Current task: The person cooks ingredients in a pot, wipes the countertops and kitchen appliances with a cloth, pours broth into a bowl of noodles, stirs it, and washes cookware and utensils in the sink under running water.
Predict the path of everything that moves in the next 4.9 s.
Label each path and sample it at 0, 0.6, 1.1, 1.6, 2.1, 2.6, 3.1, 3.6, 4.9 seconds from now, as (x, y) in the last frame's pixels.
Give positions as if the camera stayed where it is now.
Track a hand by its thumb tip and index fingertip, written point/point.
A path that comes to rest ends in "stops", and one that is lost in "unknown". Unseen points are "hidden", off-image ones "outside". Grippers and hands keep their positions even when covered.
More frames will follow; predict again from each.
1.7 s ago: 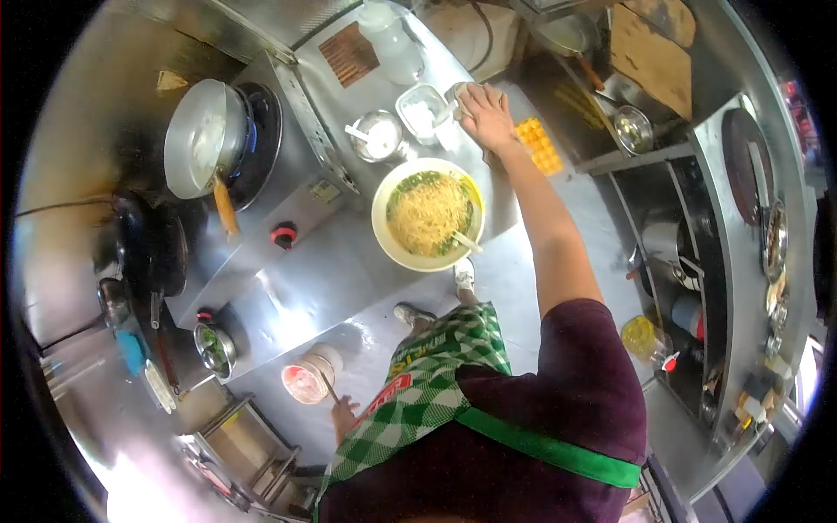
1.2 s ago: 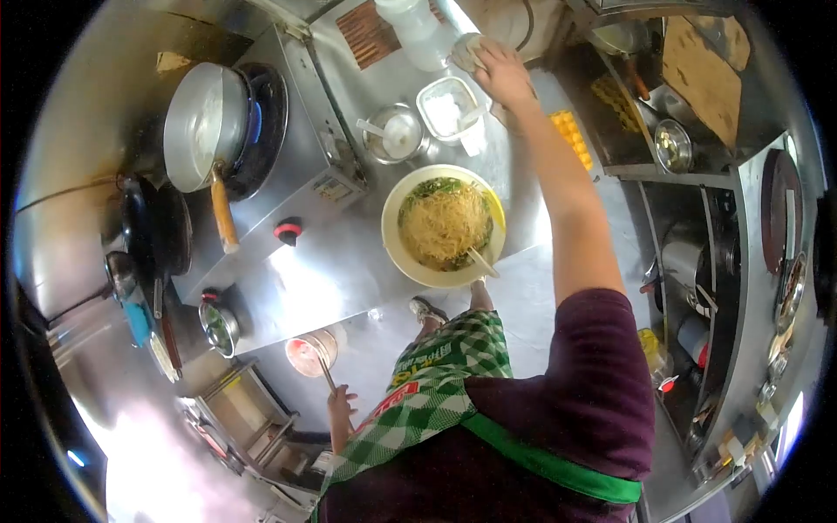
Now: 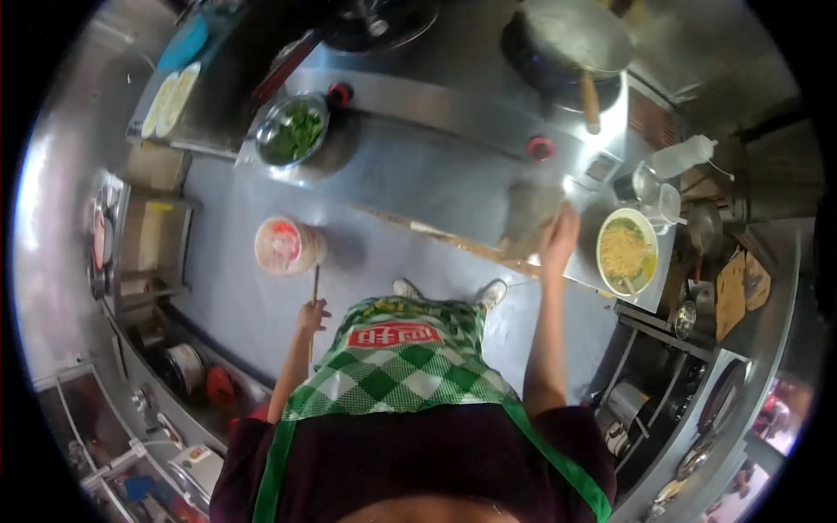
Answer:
brown wiping rag: (530, 216) (445, 136) (393, 136) (379, 158) (354, 122) (289, 113) (236, 144) (305, 154) (265, 154)
wooden chopsticks: (315, 294) (282, 263) (233, 139) (251, 131) (266, 125) (195, 203) (168, 220) (169, 214) (179, 201)
steel bowl of leafy greens: (292, 131) (292, 131) (292, 131) (292, 131) (292, 131) (227, 195) (199, 208) (201, 200) (212, 186)
long steel ladle: hidden hidden (253, 120) (253, 120) (266, 114) (198, 192) (173, 209) (173, 202) (186, 185)
left hand: (322, 302)/(325, 304) (290, 263)/(294, 268) (241, 149)/(238, 138) (251, 132)/(254, 126) (263, 135)/(260, 142) (199, 210)/(199, 217) (175, 227)/(177, 232) (176, 219)/(178, 223) (185, 200)/(188, 206)
right hand: (552, 228)/(564, 208) (431, 148)/(442, 130) (387, 156)/(391, 137) (382, 151)/(390, 134) (347, 140)/(352, 121) (284, 131)/(283, 118) (233, 159)/(229, 154) (311, 147)/(315, 133) (256, 168)/(249, 161)

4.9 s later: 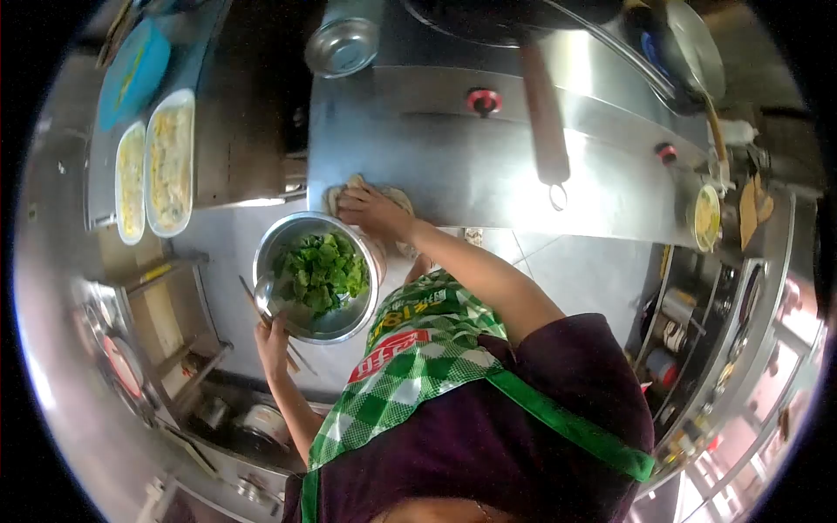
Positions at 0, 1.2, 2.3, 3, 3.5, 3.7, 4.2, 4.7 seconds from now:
brown wiping rag: (366, 199) (605, 252) (599, 142) (595, 47) (580, 52) (573, 55) (552, 63) (546, 197)
wooden chopsticks: (268, 320) (368, 151) (301, 170) (351, 225) (360, 266) (358, 282) (354, 315) (357, 379)
steel bowl of leafy greens: (316, 277) (430, 173) (425, 160) stops
long steel ladle: (268, 294) (398, 148) (361, 168) stops
left hand: (279, 314)/(286, 318) (381, 169)/(358, 167) (311, 186)/(308, 184) (338, 215)/(347, 210) (349, 261)/(356, 255) (360, 288)/(360, 275) (374, 321)/(373, 317) (375, 383)/(372, 376)
right hand: (361, 221)/(344, 215) (616, 257)/(620, 243) (604, 123)/(609, 105) (587, 68)/(586, 47) outside outside (559, 71)/(549, 51) (535, 146)/(519, 125)

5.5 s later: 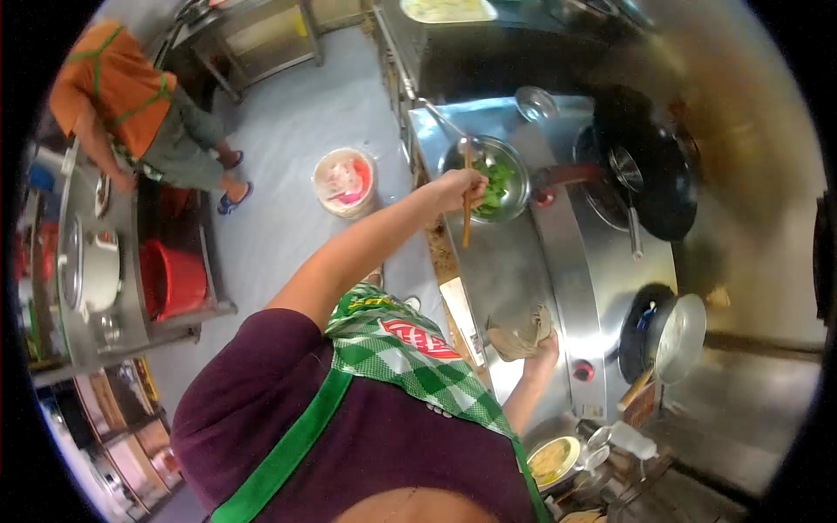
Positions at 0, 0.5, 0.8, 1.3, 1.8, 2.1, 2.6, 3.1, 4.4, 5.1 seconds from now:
brown wiping rag: (519, 335) (510, 356) (508, 351) (442, 288) (289, 217) (236, 198) (246, 125) (93, 145) stops
wooden chopsticks: (467, 196) (508, 178) (507, 179) (504, 184) (504, 184) (504, 184) hidden hidden hidden hidden
left hand: (482, 176)/(484, 180) (516, 165)/(517, 170) (507, 167)/(506, 176) (326, 185)/(331, 190) (226, 251)/(231, 254) (196, 224)/(203, 228) (205, 177)/(212, 180) (184, 181)/(190, 184) (164, 276)/(169, 277) (165, 270)/(171, 272)
right hand: (543, 337)/(544, 319) (531, 365)/(529, 352) (528, 355)/(527, 339) (462, 286)/(451, 259) (296, 191)/(287, 194) (239, 170)/(238, 175) (251, 106)/(247, 113) (171, 107)/(179, 104) (145, 164)/(147, 161) (89, 219)/(87, 218)

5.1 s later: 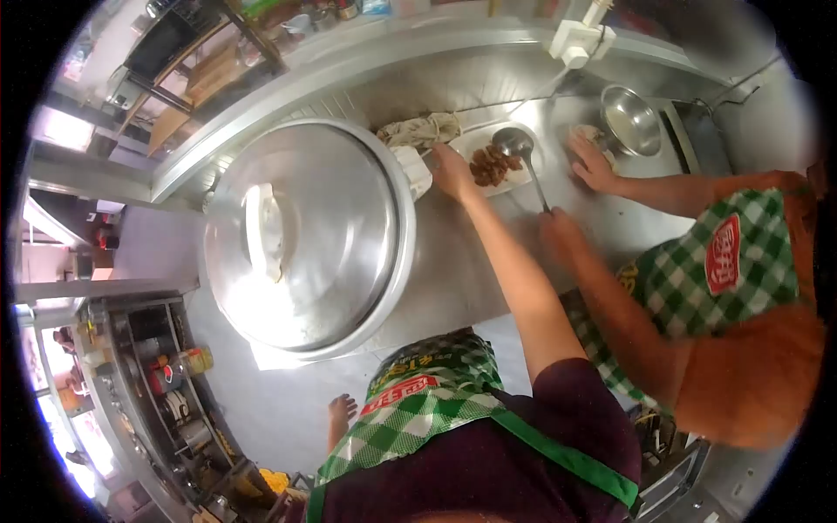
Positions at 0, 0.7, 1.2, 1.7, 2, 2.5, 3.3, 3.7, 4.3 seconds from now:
large cream cloth: (418, 131) (394, 117) (373, 60) (290, 90) (226, 120) (365, 75) (273, 100) (366, 52) (227, 100)
left hand: (349, 396)/(350, 393) (379, 406)/(380, 402) (341, 403)/(346, 400) (384, 416)/(388, 414) (341, 404)/(346, 401) (328, 381)/(334, 379) (343, 385)/(348, 384) (335, 372)/(342, 371) (341, 380)/(346, 379)
right hand: (425, 166)/(431, 145) (405, 118)/(412, 103) (373, 43)/(368, 12) (291, 97)/(276, 96) (218, 136)/(215, 135) (376, 64)/(368, 59) (287, 84)/(287, 79) (370, 18)/outside (215, 89)/(210, 80)

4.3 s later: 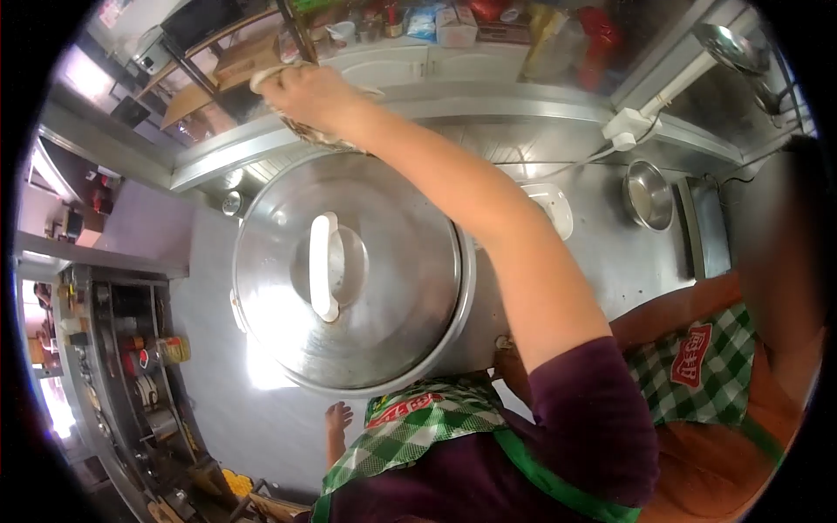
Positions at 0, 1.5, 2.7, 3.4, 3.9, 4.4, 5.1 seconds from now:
large cream cloth: (303, 107) (253, 95) (409, 163) (593, 137) (471, 129) (587, 91) (499, 86)
left hand: (341, 404)/(344, 403) (346, 420)/(350, 419) (349, 410)/(353, 410) (352, 391)/(355, 390) (362, 402)/(361, 400) (365, 410)/(368, 409) (350, 391)/(352, 391)
right hand: (292, 90)/(288, 77) (229, 43)/(212, 41) (405, 158)/(391, 135) (589, 124)/(601, 116) (465, 120)/(472, 105) (577, 83)/(605, 71) (500, 61)/(516, 32)

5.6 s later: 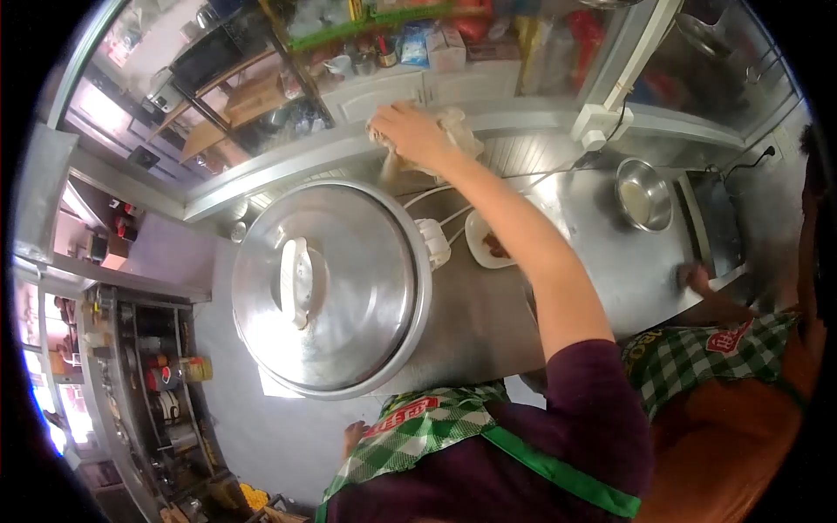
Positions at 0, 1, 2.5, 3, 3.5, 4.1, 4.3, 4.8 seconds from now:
large cream cloth: (425, 137) (345, 161) (286, 144) (256, 165) (439, 127) (179, 46) (219, 102) (140, 105)
left hand: (361, 421)/(364, 420) (359, 428)/(363, 427) (347, 442)/(354, 441) (330, 429)/(335, 430) (334, 406)/(340, 405) (343, 429)/(347, 430) (339, 427)/(344, 427) (332, 422)/(337, 421)
right hand: (390, 130)/(374, 116) (353, 125)/(323, 115) (278, 165)/(264, 161) (241, 184)/(237, 169) (433, 128)/(403, 121) (193, 33)/(152, 34) (225, 118)/(197, 114) (147, 95)/(128, 100)

